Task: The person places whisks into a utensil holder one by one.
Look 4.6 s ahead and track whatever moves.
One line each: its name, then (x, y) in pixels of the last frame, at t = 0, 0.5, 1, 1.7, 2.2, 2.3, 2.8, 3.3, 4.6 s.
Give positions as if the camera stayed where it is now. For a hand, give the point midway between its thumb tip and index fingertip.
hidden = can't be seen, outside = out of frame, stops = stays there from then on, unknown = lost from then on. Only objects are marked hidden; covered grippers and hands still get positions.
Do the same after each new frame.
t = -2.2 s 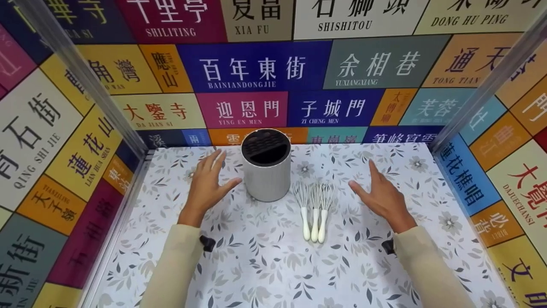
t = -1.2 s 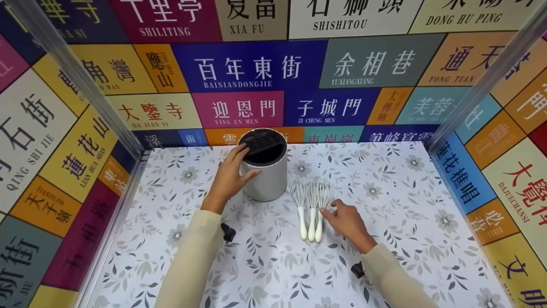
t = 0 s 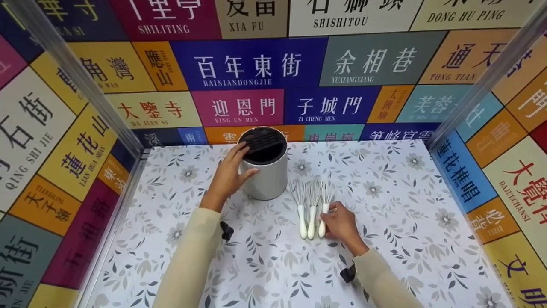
white-handled wire whisk: (326, 208) (325, 190) (319, 160) (297, 122) (287, 122) (286, 124) (282, 131) (281, 137) (267, 154)
right hand: (329, 206) (327, 190) (320, 162) (299, 126) (290, 124) (289, 126) (286, 131) (287, 130) (314, 125)

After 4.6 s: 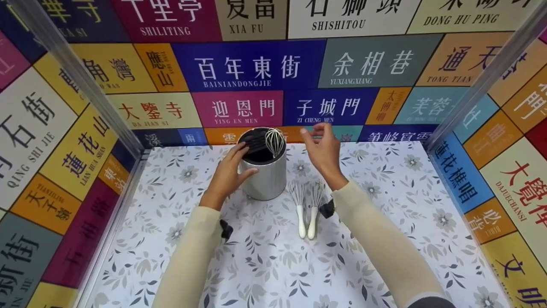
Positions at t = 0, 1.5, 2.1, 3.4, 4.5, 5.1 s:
white-handled wire whisk: (314, 210) (314, 210) (314, 210) (308, 177) (286, 117) (280, 128)
right hand: (313, 126) (324, 199) (320, 208) (313, 175) (291, 120) (286, 129)

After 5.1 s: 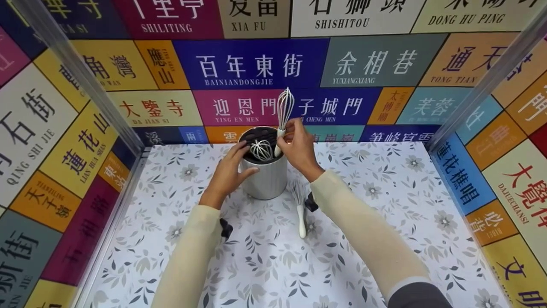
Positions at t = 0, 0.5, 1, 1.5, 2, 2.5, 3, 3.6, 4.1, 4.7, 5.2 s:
white-handled wire whisk: (282, 127) (281, 133) (274, 135) (267, 134) (276, 138) stops
white-handled wire whisk: (300, 208) (300, 208) (300, 208) (300, 208) (300, 208) (300, 208) (300, 208) (300, 208) (301, 209) (294, 192) (283, 159)
right hand: (288, 128) (288, 128) (286, 126) (275, 125) (286, 136) (302, 154) (312, 180) (307, 199) (305, 207) (297, 189) (284, 158)

